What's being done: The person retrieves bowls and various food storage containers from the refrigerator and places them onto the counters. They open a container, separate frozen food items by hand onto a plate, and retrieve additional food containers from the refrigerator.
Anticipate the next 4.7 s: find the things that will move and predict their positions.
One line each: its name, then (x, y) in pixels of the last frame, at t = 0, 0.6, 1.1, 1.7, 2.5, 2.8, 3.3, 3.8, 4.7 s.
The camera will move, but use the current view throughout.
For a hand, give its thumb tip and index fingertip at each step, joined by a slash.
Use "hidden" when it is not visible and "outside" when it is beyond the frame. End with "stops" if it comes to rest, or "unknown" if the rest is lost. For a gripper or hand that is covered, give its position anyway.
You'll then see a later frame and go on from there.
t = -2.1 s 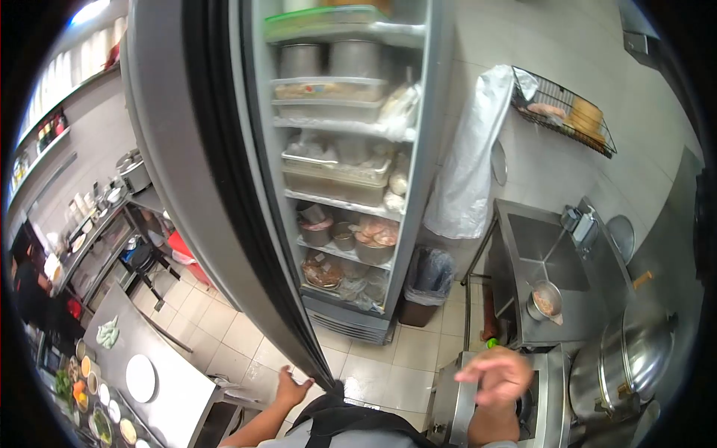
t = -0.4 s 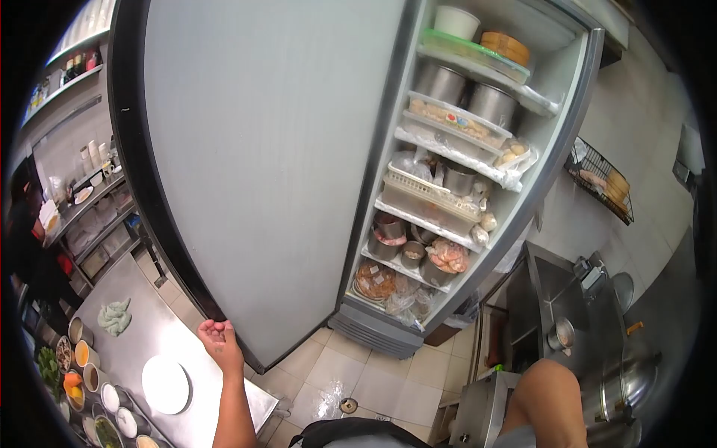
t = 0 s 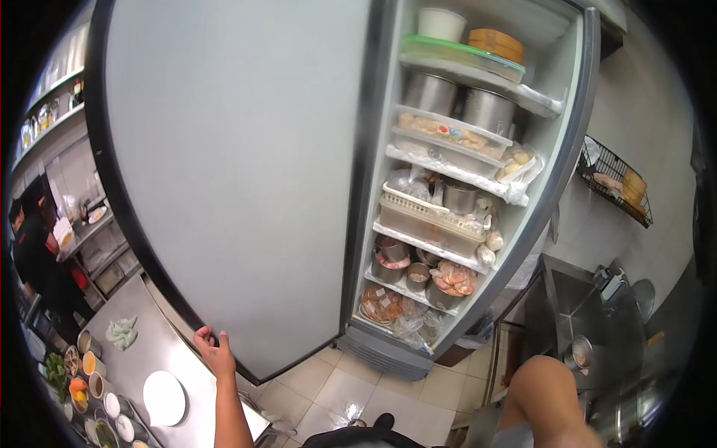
grey refrigerator door: (233, 179) (247, 141) (247, 141) (247, 141) (247, 141) (247, 141) (247, 141) (247, 141) (241, 274)
steel pot of green dumplings: (430, 95) (430, 95) (439, 97) (443, 98) (438, 85) (418, 170) (285, 408) outside outside
steel pot of orange dumplings: (487, 112) (488, 112) (484, 110) (486, 103) (518, 101) (480, 188) (383, 339) (205, 400) (195, 399)
left hand: (223, 330)/(209, 323) (434, 95)/(426, 94) (441, 82)/(430, 76) (447, 75)/(435, 72) (453, 58)/(423, 62) (437, 149)/(393, 140) (306, 412)/(271, 422) outside outside

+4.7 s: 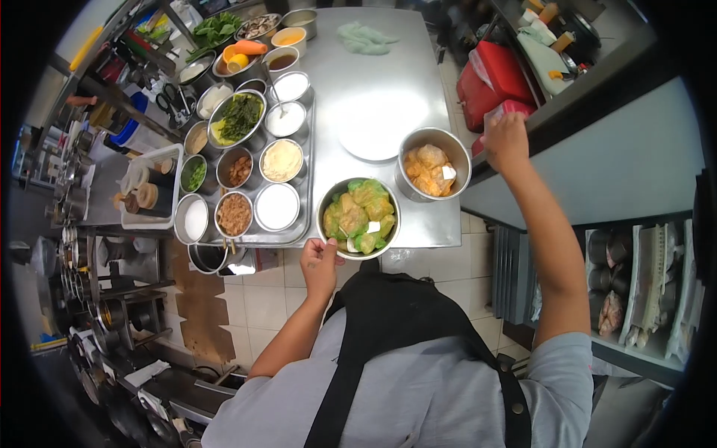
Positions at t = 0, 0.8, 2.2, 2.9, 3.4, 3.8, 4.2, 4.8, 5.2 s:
grey refrigerator door: (599, 151) (629, 297) (584, 298) (580, 297) (594, 299) stops
steel pot of green dumplings: (358, 218) (358, 218) (359, 217) (358, 218) (358, 217) (363, 219) (488, 187) (552, 123) (582, 119)
steel pot of orange dumplings: (432, 166) (432, 166) (432, 166) (432, 166) (432, 166) (440, 167) (565, 160) (593, 158) (620, 158)
left hand: (333, 235)/(326, 243) (335, 234)/(337, 237) (333, 231)/(336, 235) (330, 232)/(334, 232) (330, 230)/(333, 231) (335, 236)/(337, 235) (463, 203)/(460, 196) (541, 121)/(542, 124) (577, 109)/(574, 112)
right hand: (487, 134)/(500, 124) (479, 232)/(488, 222) (511, 336)/(519, 341) (534, 294)/(541, 289) (521, 223)/(516, 238) (466, 180)/(462, 183) (577, 178)/(571, 178) (599, 153)/(595, 154) (594, 140)/(593, 142)

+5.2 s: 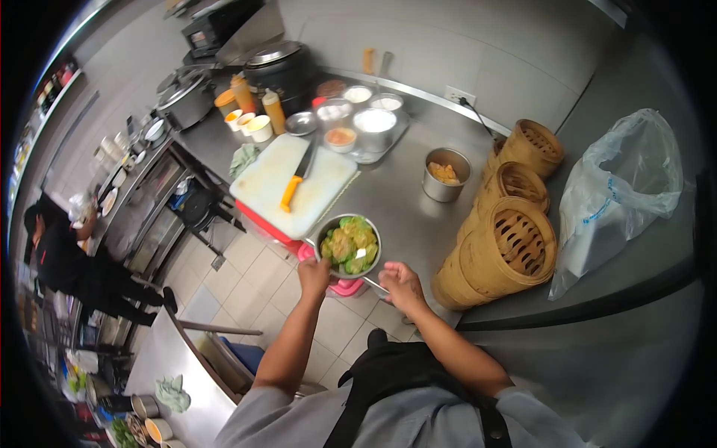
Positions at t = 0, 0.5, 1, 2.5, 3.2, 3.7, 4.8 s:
grey refrigerator door: (583, 370) (575, 363) (571, 377) (623, 242) (609, 398) hidden hidden
steel pot of green dumplings: (348, 246) (409, 165) (425, 136) (425, 136) hidden hidden hidden
left hand: (327, 257)/(330, 261) (397, 168)/(398, 177) (434, 157)/(435, 158) (434, 446)/(436, 439) unknown
right hand: (382, 272)/(387, 262) (455, 364)/(457, 350) (487, 396)/(482, 395) (516, 420)/(523, 410) outside outside outside

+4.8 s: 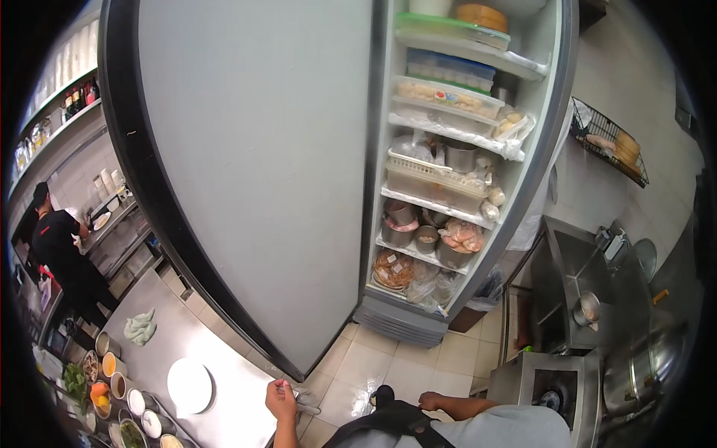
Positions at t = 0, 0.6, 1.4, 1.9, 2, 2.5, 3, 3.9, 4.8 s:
grey refrigerator door: (252, 174) (242, 161) (203, 135) (225, 140) (228, 137) (243, 126) (242, 118) (232, 112) (336, 49)
left hand: (286, 380)/(283, 381) (284, 375)/(281, 373) (277, 327)/(268, 335) (292, 316)/(277, 324) (297, 314)/(283, 321) (305, 299)/(292, 303) (309, 295)/(297, 298) (322, 303)/(316, 308) (425, 59)/(422, 60)
right hand: (416, 408)/(419, 401) (425, 297)/(429, 294) (494, 86)/(499, 80) (471, 75)/(471, 66) (468, 76)/(467, 67) (486, 89)/(491, 81) (489, 87)/(500, 83) (488, 85)/(492, 80) (485, 75)/(494, 75)

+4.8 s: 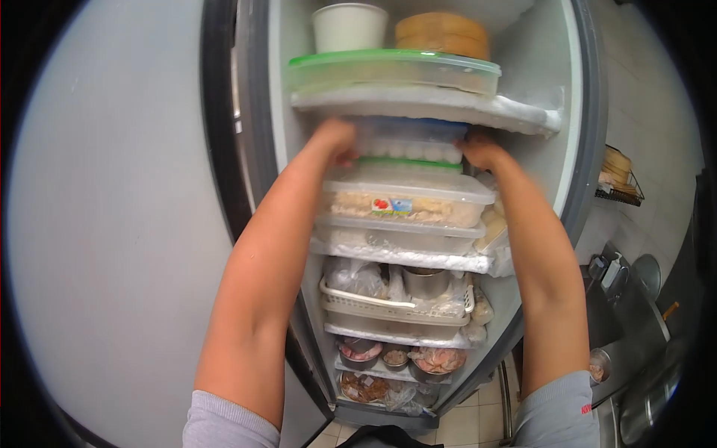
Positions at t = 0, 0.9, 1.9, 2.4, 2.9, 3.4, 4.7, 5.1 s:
plastic container with blue lid: (406, 131) (418, 133) (415, 131) (434, 148) (466, 198) outside hidden hidden
left hand: (351, 132)/(349, 132) (363, 135)/(363, 126) (353, 141)/(347, 134) (346, 111)/(351, 124) (309, 164)/(345, 181) outside unknown
right hand: (452, 138)/(464, 133) (465, 141)/(469, 136) (490, 142)/(485, 134) (526, 122)/(501, 137) (586, 173)/(551, 182) outside unknown

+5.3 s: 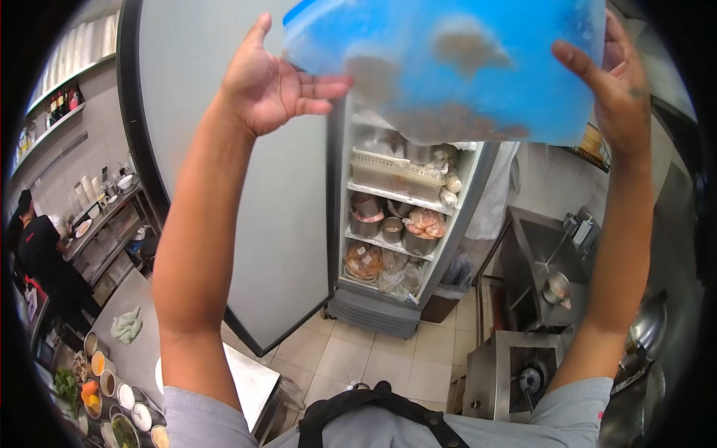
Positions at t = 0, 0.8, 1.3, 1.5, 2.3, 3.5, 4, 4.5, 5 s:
plastic container with blue lid: (448, 65) (391, 296) (430, 302) (427, 305) (418, 305) (585, 275) (579, 290) (568, 210) (568, 210)
left hand: (272, 16)/(332, 45) (340, 300)/(343, 291) (368, 288)/(374, 291) (379, 277)/(378, 294) (366, 290)/(368, 305) (388, 290)/(384, 299) (401, 286)/(392, 288) (416, 249)/(410, 253) (382, 154)/(382, 157)
right hand: (562, 66)/outside (464, 338)/(448, 331) (466, 345)/(464, 328) (467, 339)/(462, 326) (462, 339)/(457, 329) (588, 287)/(587, 288) (581, 305)/(578, 311) (580, 191)/(585, 189) (438, 77)/(436, 76)

